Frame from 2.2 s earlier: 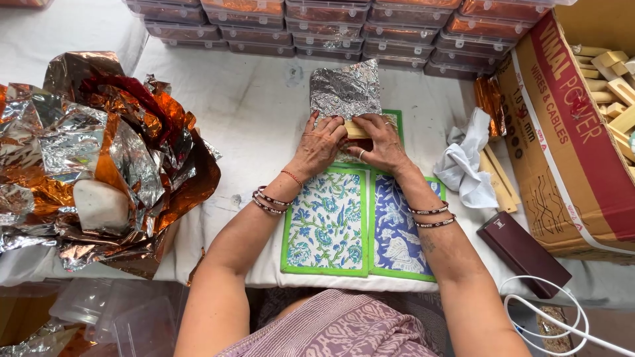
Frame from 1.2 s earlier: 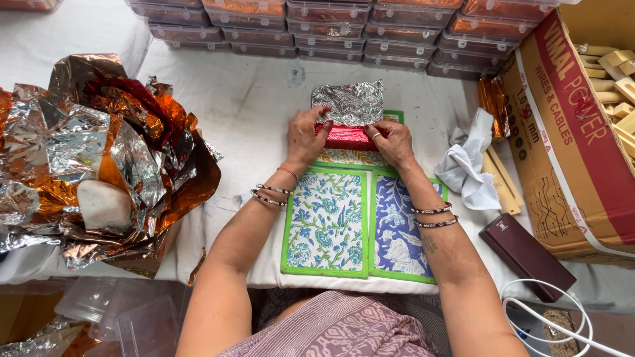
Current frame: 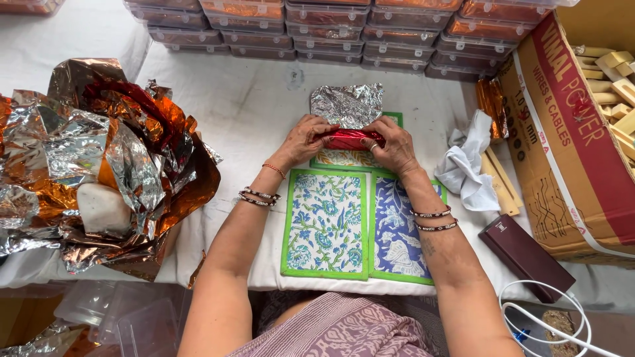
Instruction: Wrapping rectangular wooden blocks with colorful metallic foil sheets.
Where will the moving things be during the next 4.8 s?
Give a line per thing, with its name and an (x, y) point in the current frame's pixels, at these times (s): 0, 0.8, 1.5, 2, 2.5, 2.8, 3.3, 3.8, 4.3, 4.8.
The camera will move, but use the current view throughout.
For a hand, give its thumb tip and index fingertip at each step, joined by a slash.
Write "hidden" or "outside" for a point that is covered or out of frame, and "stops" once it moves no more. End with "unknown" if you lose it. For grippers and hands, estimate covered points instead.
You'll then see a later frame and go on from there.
red and silver foil wrapper with block: (347, 121) (347, 124) (345, 127) (348, 131) (346, 134) (345, 134) (348, 135) (347, 138) stops
left hand: (333, 139)/(338, 126) (332, 130)/(330, 127) (325, 133)/(327, 127) (328, 129)/(330, 126) (326, 136)/(326, 125) (321, 132)/(318, 130) (325, 143)/(327, 127) (326, 131)/(321, 130) (329, 143)/(324, 131) (321, 135)/(321, 130)
right hand: (363, 141)/(365, 130) (369, 128)/(370, 129) (369, 134)/(367, 130) (373, 127)/(373, 129) (370, 137)/(368, 127) (371, 134)/(371, 131) (369, 144)/(371, 127) (372, 133)/(372, 134) stops

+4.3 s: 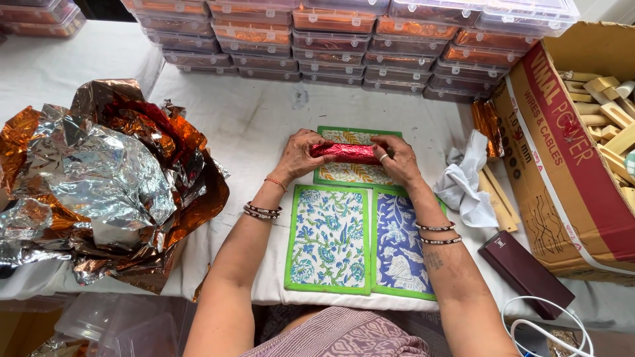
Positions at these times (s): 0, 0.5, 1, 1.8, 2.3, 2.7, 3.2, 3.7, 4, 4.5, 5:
clear plastic hinged box: hidden hidden hidden hidden hidden hidden hidden (87, 314) (78, 314) (54, 302) outside
left hand: (333, 158)/(328, 146) (325, 150)/(324, 145) (329, 163)/(330, 145) (323, 148)/(330, 146) (329, 159)/(332, 146) (326, 158)/(329, 143) outside (78, 310)/(55, 335) (100, 309)/(74, 325) unknown
right hand: (375, 148)/(373, 139) (373, 151)/(374, 150) (370, 157)/(374, 141) (376, 149)/(375, 140) (365, 159)/(368, 139) stops

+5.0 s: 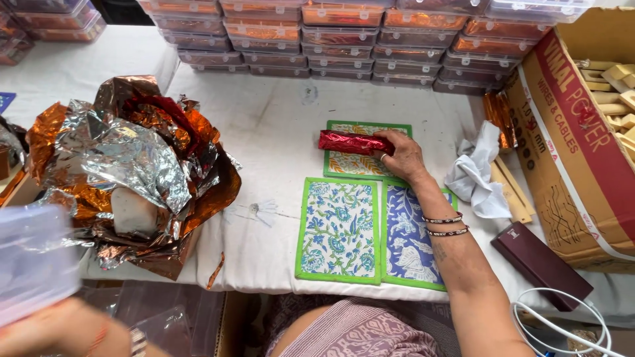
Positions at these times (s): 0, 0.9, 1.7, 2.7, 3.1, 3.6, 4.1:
red and silver foil wrapper with block: (355, 143) (415, 117) (423, 118) stops
clear plastic hinged box: (32, 263) (342, 127) (351, 136) (368, 124) (366, 119) (363, 110) (364, 110)
left hand: outside (331, 128)/(304, 121) (333, 125)/(313, 111) (344, 143)/(342, 118) (353, 140)/(328, 114) stops
right hand: (376, 155)/(376, 133) (424, 144)/(435, 128) (389, 135)/(401, 122) (399, 131)/(395, 133) (404, 127)/(397, 136) (369, 143)/(365, 151) (366, 145)/(369, 147)

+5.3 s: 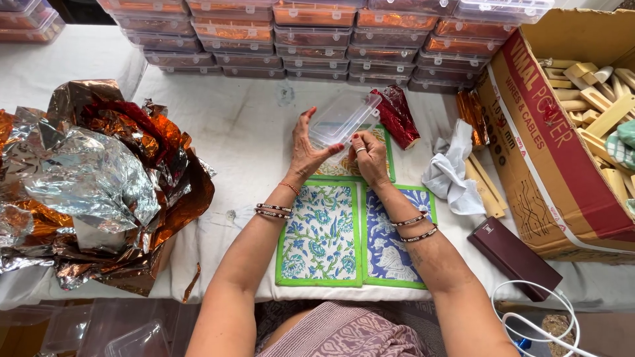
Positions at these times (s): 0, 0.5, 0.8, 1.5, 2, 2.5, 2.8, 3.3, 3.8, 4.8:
red and silver foil wrapper with block: (397, 116) (397, 116) (392, 112) (391, 112) (397, 113) (384, 103) (347, 129) (342, 135) (340, 133) (362, 102)
clear plastic hinged box: (343, 123) (338, 128) (333, 132) (331, 132) (337, 136) (338, 148) stops
left hand: (343, 146)/(310, 107) (308, 122)/(307, 117) (294, 118)/(283, 110) (292, 121)/(286, 123) (310, 128)/(299, 109) (320, 129)/(321, 127) (333, 137)/(294, 94) (324, 136)/(321, 129) (321, 127)/(319, 123) (292, 140)/(297, 127)
right hand: (354, 135)/(350, 142) (396, 121)/(394, 122) (402, 124)/(422, 112) (400, 135)/(415, 117) (405, 132)/(414, 119) (405, 123)/(406, 108) (375, 137)/(369, 123) (366, 136)/(365, 127) (362, 141)/(364, 119) (387, 121)/(382, 113)

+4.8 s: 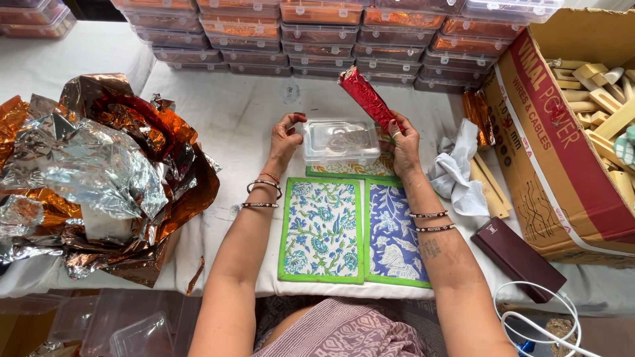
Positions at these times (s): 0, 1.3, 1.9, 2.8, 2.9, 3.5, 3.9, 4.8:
red and silver foil wrapper with block: (368, 99) (370, 102) (378, 98) (384, 98) (377, 102) (335, 138) (333, 146) (335, 147)
clear plastic hinged box: (341, 142) (345, 135) (339, 126) (333, 127) (327, 126) (325, 129) (332, 134) (333, 135)
left hand: (297, 137)/(302, 124) (332, 145)/(322, 125) (327, 140)/(318, 120) (311, 122)/(301, 110) (304, 117)/(295, 113) (290, 111)/(290, 110) (297, 114)/(301, 112) (297, 114)/(300, 112)
right hand: (392, 119)/(388, 111) (394, 120)/(390, 113) (404, 117)/(395, 109) (410, 117)/(394, 115) (405, 118)/(390, 115) (357, 145)/(359, 127) (351, 153)/(350, 131) (354, 154)/(351, 136)

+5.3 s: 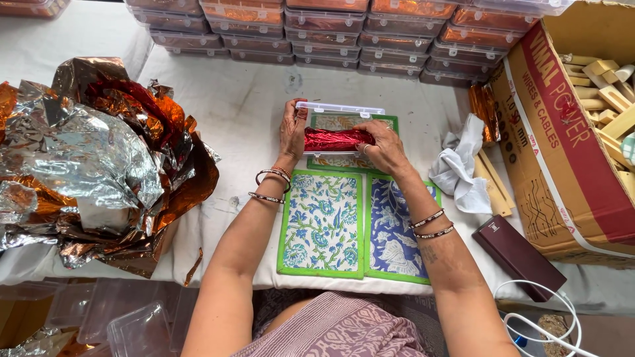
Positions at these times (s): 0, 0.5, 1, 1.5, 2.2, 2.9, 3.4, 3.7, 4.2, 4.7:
clear plastic hinged box: (339, 128) (340, 128) (340, 129) (342, 132) (344, 133) (349, 136) stops
orange foil-wrapped block: (481, 111) (481, 111) (481, 111) (481, 111) (481, 111) (486, 108) (482, 109) (483, 107) (473, 107) (361, 129)
left hand: (304, 105)/(305, 102) (305, 106)/(307, 102) (305, 105)/(308, 102) (308, 113)/(310, 99) (307, 108)/(308, 101) (313, 116)/(319, 124) (318, 116)/(320, 122) (321, 120)/(320, 122) (329, 124)/(328, 123) (348, 136)/(327, 81)
right hand: (359, 146)/(356, 127) (359, 148)/(356, 129) (359, 147)/(354, 132) (364, 147)/(354, 138) (444, 139)/(454, 129) (477, 135)/(490, 131) (486, 135)/(491, 130) (480, 136)/(492, 122) (481, 122)/(490, 110) (399, 131)/(392, 123)

